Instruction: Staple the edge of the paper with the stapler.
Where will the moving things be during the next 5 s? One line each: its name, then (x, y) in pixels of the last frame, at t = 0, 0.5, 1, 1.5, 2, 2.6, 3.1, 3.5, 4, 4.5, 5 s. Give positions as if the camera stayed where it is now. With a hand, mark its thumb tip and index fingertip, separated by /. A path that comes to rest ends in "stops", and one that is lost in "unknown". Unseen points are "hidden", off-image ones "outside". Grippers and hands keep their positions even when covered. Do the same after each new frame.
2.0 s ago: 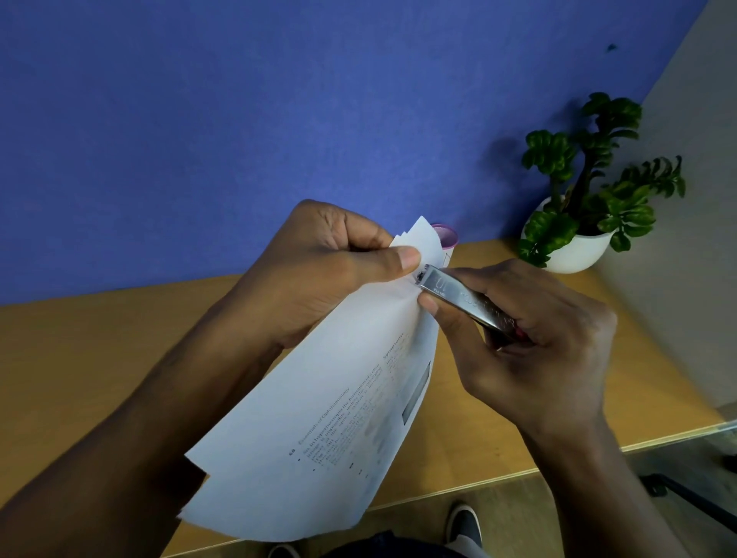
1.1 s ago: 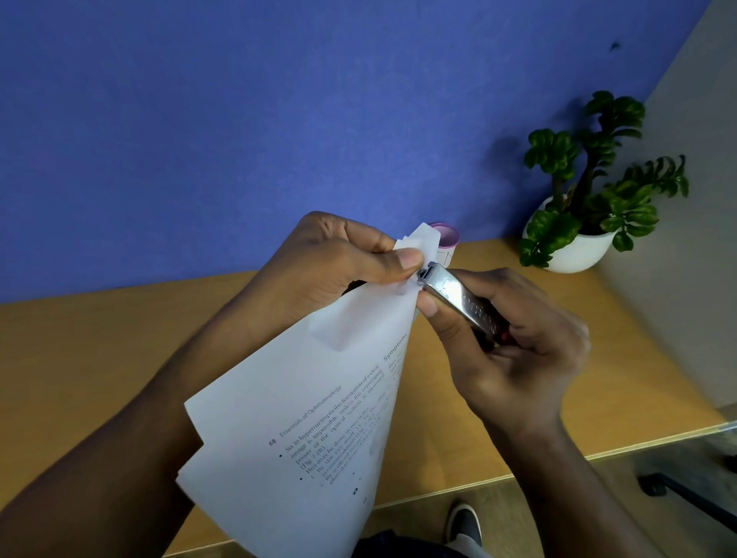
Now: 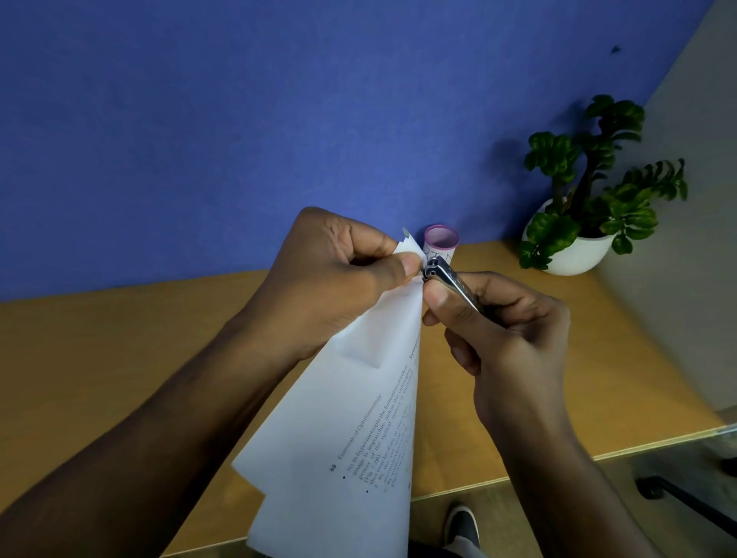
stack of printed white paper sheets: (351, 420) (358, 375) (359, 407) (358, 388) (363, 369) (385, 345) (395, 349) (397, 349) (397, 345) (381, 354) (417, 298)
small silver and pink stapler: (457, 288) (490, 271) (457, 287) (477, 264) (482, 250) (468, 246) (468, 245) (465, 247) (481, 238) (466, 241) (475, 227)
left hand: (417, 258)/(415, 286) (403, 245)/(395, 276) (404, 255)/(411, 273) (409, 255)/(399, 284) (428, 266)/(406, 293) (400, 286)/(405, 272) (399, 276)/(399, 274) (402, 263)/(393, 280) (394, 266)/(394, 267) (374, 270)/(381, 253) (385, 254)/(281, 139)
right hand: (444, 293)/(431, 304) (445, 281)/(458, 276) (432, 278)/(438, 261) (431, 268)/(446, 293) (434, 288)/(475, 293) (424, 269)/(459, 292) (420, 271)/(440, 279) (425, 258)/(432, 275) (425, 260)/(448, 285) (423, 264)/(421, 279) (422, 246)/(411, 249)

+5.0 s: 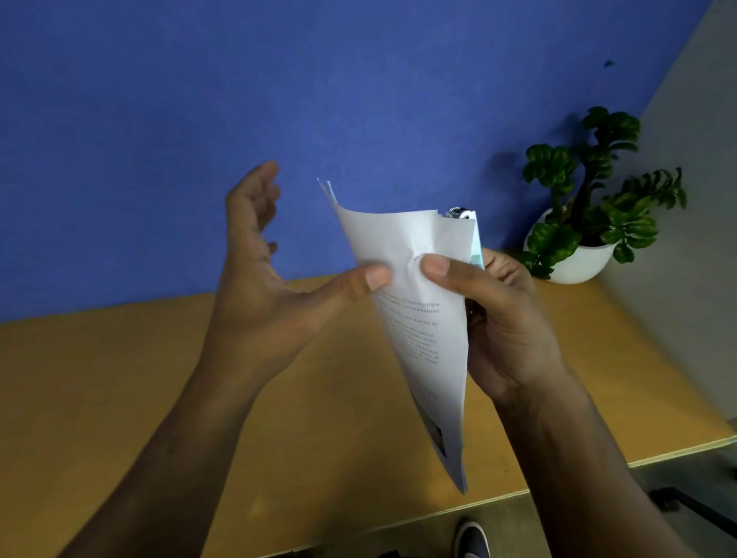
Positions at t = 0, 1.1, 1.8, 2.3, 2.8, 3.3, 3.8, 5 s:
stack of printed white paper sheets: (420, 316) (367, 313) (418, 372) (382, 379) (412, 377) (413, 409) (398, 398) (377, 382)
small silver and pink stapler: (476, 245) (484, 249) (473, 244) (465, 240) (475, 230) (478, 233) (528, 238) hidden
left hand: (387, 275)/(284, 164) (323, 269)/(299, 228) (418, 273)/(404, 242) (402, 249)/(413, 237) (413, 255)/(423, 228) (408, 272)/(413, 228) (400, 261)/(403, 219) (419, 249)/(418, 200)
right hand: (424, 265)/(413, 267) (429, 263)/(427, 282) unknown

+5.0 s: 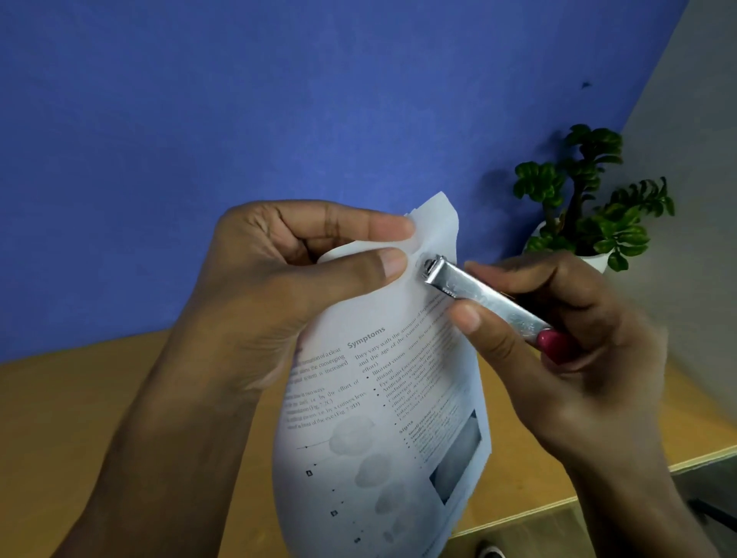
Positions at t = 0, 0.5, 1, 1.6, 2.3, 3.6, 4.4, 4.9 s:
stack of printed white paper sheets: (380, 397) (379, 392) (373, 388) (387, 382) (379, 387) (395, 403) (429, 396) (424, 389)
small silver and pink stapler: hidden hidden (488, 305) (491, 304) (488, 313) (491, 324) (498, 325) (507, 322)
left hand: (412, 274)/(409, 230) (419, 269)/(415, 231) (406, 259)/(409, 224) (409, 262)/(414, 228) (421, 271)/(414, 238) (435, 280)/(422, 253) (433, 262)/(429, 251) (433, 258)/(434, 260)

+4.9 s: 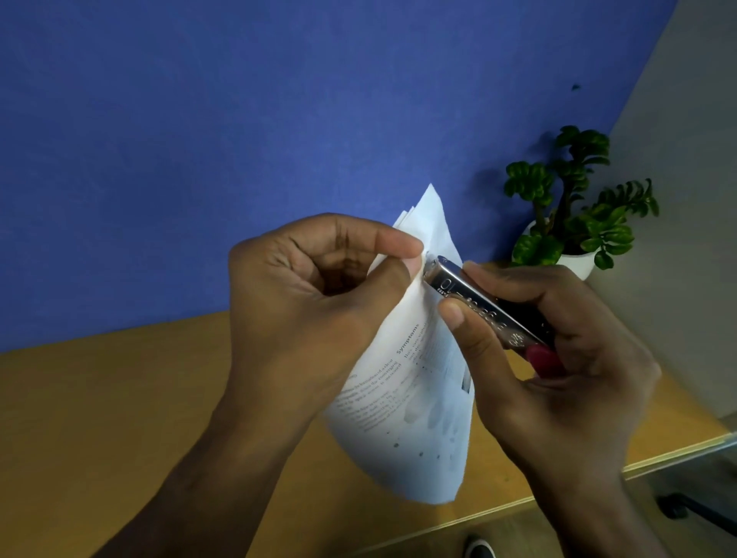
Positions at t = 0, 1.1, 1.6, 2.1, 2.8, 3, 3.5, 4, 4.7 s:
stack of printed white paper sheets: (409, 374) (411, 385) (402, 383) (421, 403) (407, 368) (410, 381) (406, 404) (398, 419) (405, 401)
small silver and pink stapler: (489, 312) (488, 306) (482, 312) (485, 311) (491, 314) (487, 311) (486, 307) (476, 302) (500, 289)
left hand: (419, 249)/(420, 249) (423, 250)/(376, 241) (418, 260)/(373, 259) (434, 281)/(369, 262) (419, 265)/(384, 235) (419, 263)/(381, 233) (426, 271)/(389, 239) (422, 276)/(387, 240) (420, 271)/(384, 240)
right hand: (448, 310)/(471, 281) (461, 307)/(465, 279) (446, 310)/(460, 278) (446, 308)/(453, 281) (458, 314)/(465, 285) (455, 312)/(459, 286) (486, 318)/(458, 295) (487, 312)/(455, 312) (517, 299)/(485, 285)

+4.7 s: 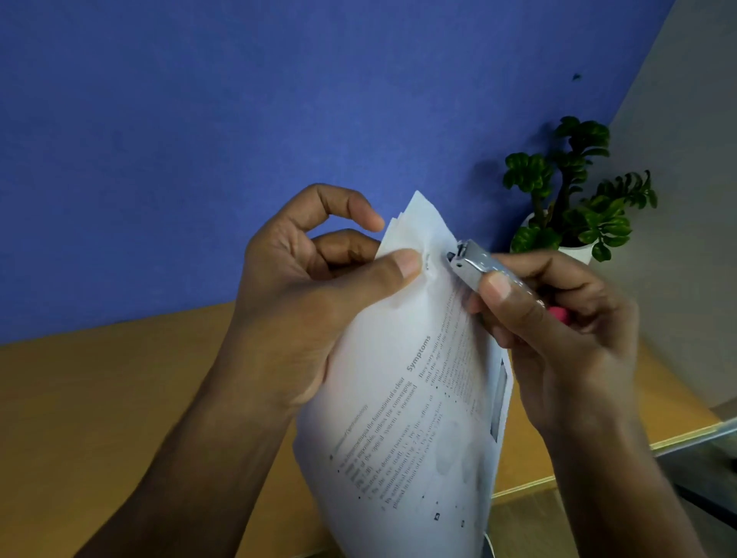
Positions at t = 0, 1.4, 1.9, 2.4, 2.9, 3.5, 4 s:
stack of printed white paper sheets: (403, 385) (402, 387) (400, 390) (403, 389) (404, 395) (398, 399) (392, 399)
small silver and pink stapler: (497, 276) (504, 294) (488, 288) (506, 301) (500, 297) (488, 291) (470, 278)
left hand: (419, 259)/(384, 227) (449, 246)/(412, 213) (443, 245)/(411, 215) (436, 246)/(404, 219) (436, 243)/(408, 214) (432, 249)/(402, 220) (435, 250)/(406, 222)
right hand: (514, 285)/(483, 273) (473, 300)/(479, 275) (508, 283)/(476, 300) (472, 300)/(485, 269) (462, 293)/(473, 265) (460, 292)/(466, 276) (481, 283)/(459, 293)

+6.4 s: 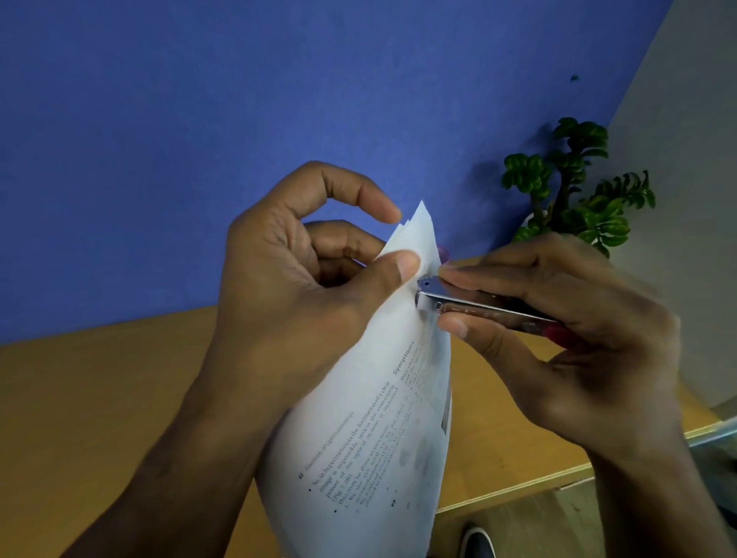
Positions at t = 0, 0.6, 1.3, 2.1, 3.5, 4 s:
stack of printed white paper sheets: (368, 408) (374, 395) (386, 383) (398, 392) (433, 377) (443, 370)
small silver and pink stapler: (493, 309) (493, 298) (493, 261) (508, 260) (501, 272) (496, 267)
left hand: (419, 247)/(395, 212) (424, 243)/(401, 207) (440, 264)/(402, 240) (407, 269)/(403, 258) (400, 277)/(392, 280) (397, 272)/(392, 270)
right hand: (456, 310)/(463, 264) (451, 309)/(458, 255) (479, 289)/(472, 221) (430, 300)/(443, 295) (427, 275)/(427, 285) (420, 278)/(417, 280)

